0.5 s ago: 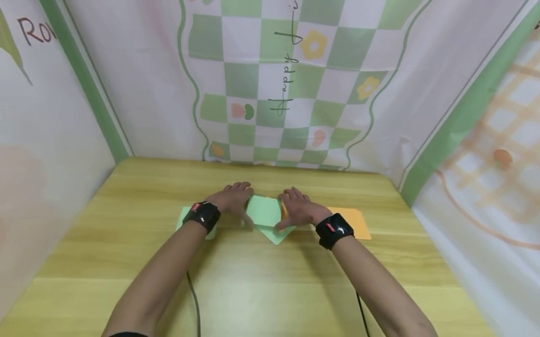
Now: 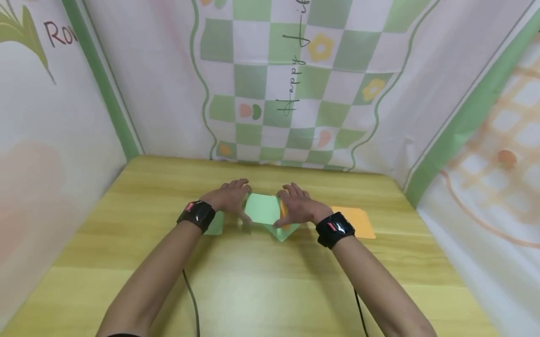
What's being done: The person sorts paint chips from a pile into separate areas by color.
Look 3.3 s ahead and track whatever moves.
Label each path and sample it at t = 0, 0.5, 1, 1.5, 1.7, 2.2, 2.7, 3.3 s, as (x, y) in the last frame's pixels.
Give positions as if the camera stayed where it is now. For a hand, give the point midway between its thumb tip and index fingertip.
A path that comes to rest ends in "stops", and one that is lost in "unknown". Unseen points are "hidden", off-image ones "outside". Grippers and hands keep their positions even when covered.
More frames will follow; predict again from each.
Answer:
light green paint chip: (262, 209) (241, 214) (219, 215) (206, 214) (203, 215) (202, 215) (199, 217) (205, 218)
left hand: (263, 208) (244, 212) unknown
right hand: (286, 211) (268, 214) (248, 216) (235, 215) (232, 216) (231, 216) (227, 219) (234, 215)

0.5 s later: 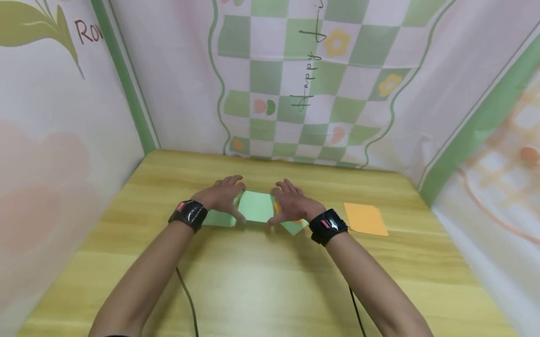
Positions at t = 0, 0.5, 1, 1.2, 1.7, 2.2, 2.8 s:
light green paint chip: (256, 207) (234, 208) (221, 207) (218, 207) (217, 208) (214, 210) (220, 211)
right hand: (281, 209) (261, 209) (248, 209) (245, 209) (244, 209) (240, 213) (247, 208)

